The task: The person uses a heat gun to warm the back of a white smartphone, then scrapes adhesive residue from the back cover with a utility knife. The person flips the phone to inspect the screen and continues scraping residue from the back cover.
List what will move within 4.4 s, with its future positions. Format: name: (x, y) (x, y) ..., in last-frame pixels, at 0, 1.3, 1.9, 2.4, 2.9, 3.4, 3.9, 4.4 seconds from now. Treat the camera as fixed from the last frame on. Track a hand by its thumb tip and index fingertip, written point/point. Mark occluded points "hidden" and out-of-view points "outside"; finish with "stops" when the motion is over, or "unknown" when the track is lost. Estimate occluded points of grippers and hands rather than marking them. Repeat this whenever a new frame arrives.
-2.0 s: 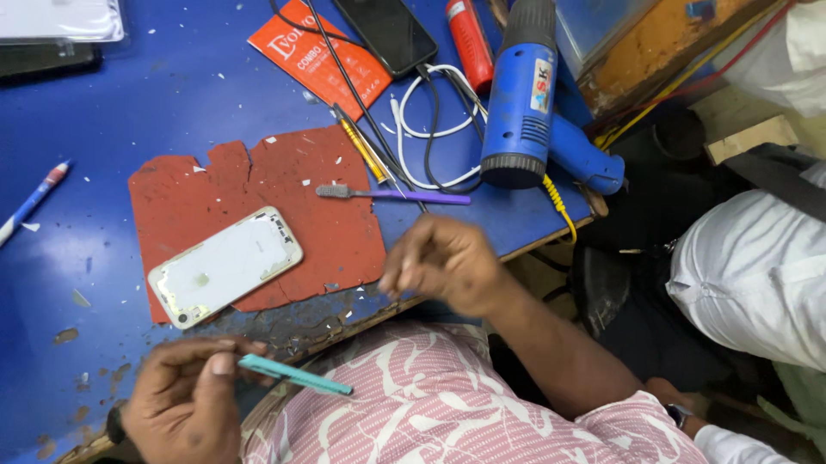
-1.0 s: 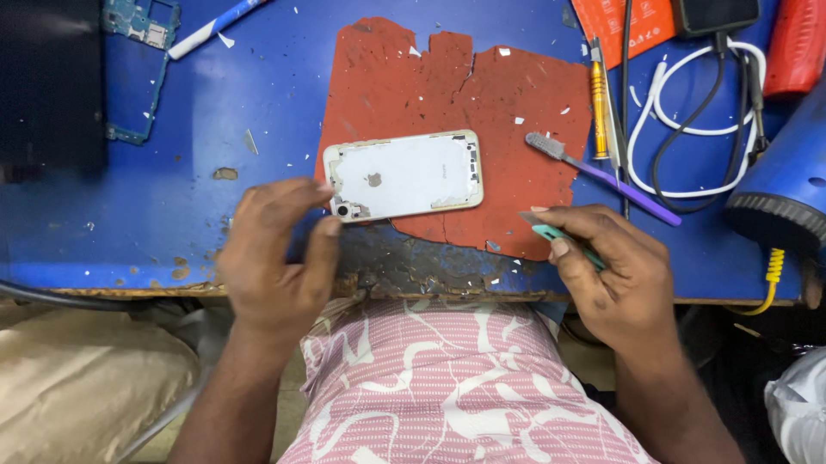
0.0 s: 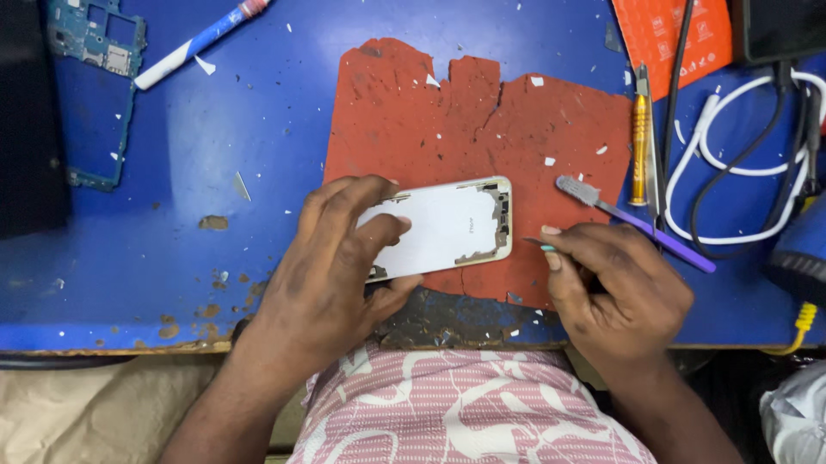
white smartphone: (432, 229) (431, 164) (427, 160) (448, 173) (332, 191) (290, 226) (289, 219) (270, 225)
teal utility knife: (558, 251) (575, 261) (589, 277) (610, 292) (580, 284) (564, 170) (482, 181) (548, 128)
purple toothbrush: (636, 224) (636, 224) (636, 224) (636, 224) (636, 224) (640, 191) (645, 150) (662, 171)
silver metal tweezers: (653, 174) (653, 174) (653, 174) (653, 174) (653, 174) (681, 137) (705, 202) (705, 202)
left hand: (417, 278)/(400, 217) (372, 193)/(372, 155) (371, 198)/(378, 155) (424, 209)/(420, 179) (309, 253)/(282, 253) (263, 281)/(225, 279) (248, 277)/(209, 275) (232, 283)/(192, 276)
right hand: (557, 246)/(559, 233) (548, 256)/(564, 227) (557, 270)/(574, 247) (581, 283)/(598, 261) (588, 298)/(574, 268) (580, 162)/(560, 138) (483, 116)/(456, 107) (553, 54)/(532, 28)

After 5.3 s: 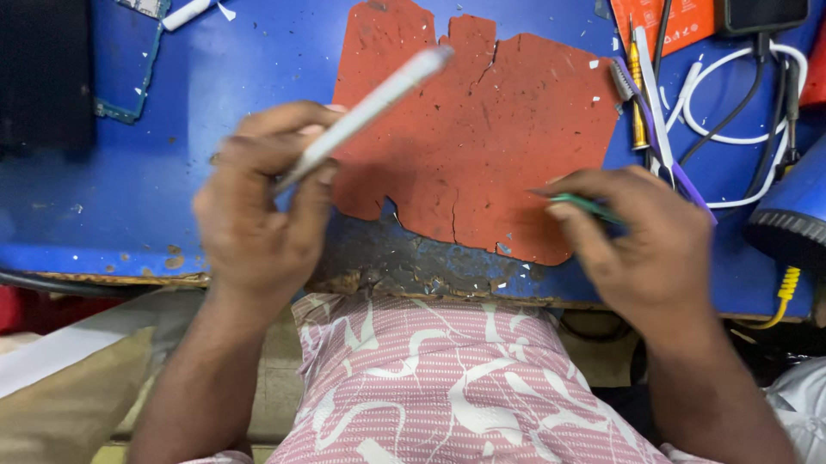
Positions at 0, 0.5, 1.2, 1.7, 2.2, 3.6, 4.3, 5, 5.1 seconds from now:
white smartphone: (361, 119) (322, 128) (417, 107) (447, 175) (448, 174) (441, 161) stops
teal utility knife: (590, 208) (541, 162) (633, 133) (649, 213) (581, 205) (565, 190) (567, 195) stops
left hand: (342, 156)/(311, 146) (301, 159)/(266, 151) (380, 126)/(369, 111) (408, 220)/(420, 201) (455, 225)/(458, 135) (451, 216)/(442, 123) (452, 220)/(443, 123) stops
right hand: (559, 204)/(563, 187) (505, 146)/(496, 131) (596, 126)/(598, 115) (614, 186)/(618, 175) (546, 191)/(553, 179) (517, 183)/(534, 181) (520, 183)/(532, 182) (513, 192)/(533, 193) (512, 194)/(534, 195)

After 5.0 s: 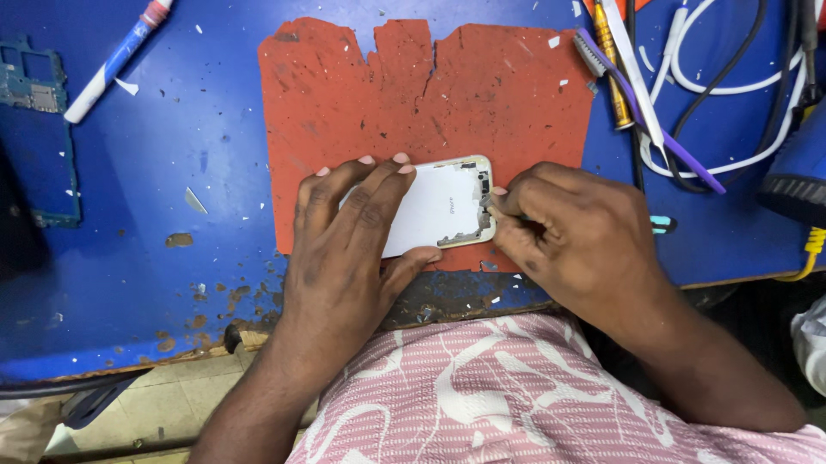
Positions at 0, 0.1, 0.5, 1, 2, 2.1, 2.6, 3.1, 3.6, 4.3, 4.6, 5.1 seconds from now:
teal utility knife: (552, 215) (553, 215) (553, 220) (546, 218) (534, 217) (534, 222) (548, 240) (546, 239) (539, 234) (540, 229) (546, 230) (548, 223)
right hand: (496, 217)/(518, 216) (496, 219)/(520, 217) (496, 220)/(509, 216) (502, 215)/(512, 208) (503, 223)/(508, 206) (503, 223)/(507, 207) (499, 229)/(509, 232) (499, 224)/(511, 230) (500, 223)/(511, 227) (501, 223)/(513, 227) (496, 225)/(510, 229) (502, 224)/(519, 227)

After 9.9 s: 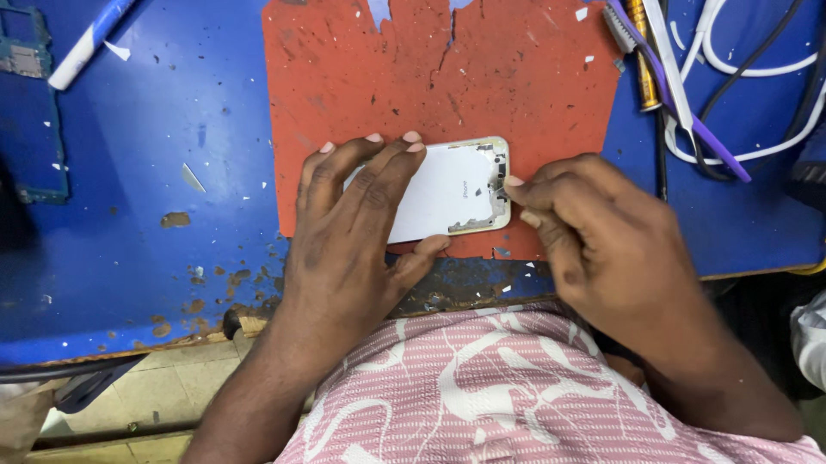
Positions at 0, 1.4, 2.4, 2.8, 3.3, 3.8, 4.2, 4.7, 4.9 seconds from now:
white smartphone: (426, 191) (425, 190) (426, 191) (426, 191) (427, 196) (432, 204) (435, 210) (434, 202) (433, 199)
teal utility knife: (555, 210) (563, 213) (549, 221) (562, 217) (567, 216) (565, 225) (567, 229) (557, 234) (554, 234)
left hand: (445, 246)/(414, 148) (446, 246)/(414, 146) (447, 249)/(416, 151) (447, 249)/(415, 148) (448, 251)/(418, 148) (448, 254)/(421, 160) (449, 256)/(423, 162) (450, 254)/(425, 157) (450, 254)/(423, 155)
right hand: (534, 210)/(522, 195) (508, 218)/(523, 215) (510, 210)/(525, 212) (511, 223)/(530, 219) (511, 232)/(522, 223) (518, 235)/(532, 226) (530, 231)/(538, 219) (521, 223)/(537, 219) (517, 225)/(534, 222)

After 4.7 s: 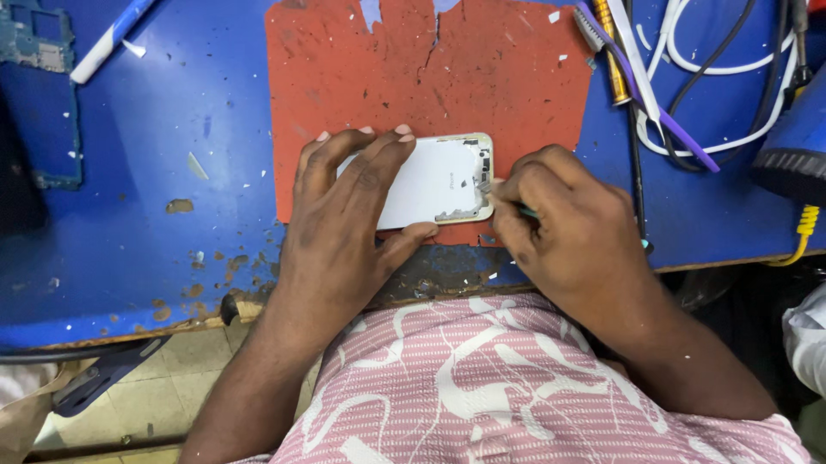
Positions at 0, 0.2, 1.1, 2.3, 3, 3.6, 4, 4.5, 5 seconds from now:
right hand: (498, 203)/(512, 197) (494, 205)/(510, 201) (489, 210)/(511, 214) (491, 202)/(506, 197) (484, 207)/(513, 206) (490, 224)/(499, 208) (494, 208)/(508, 197) (490, 204)/(509, 203) (485, 212)/(510, 205)

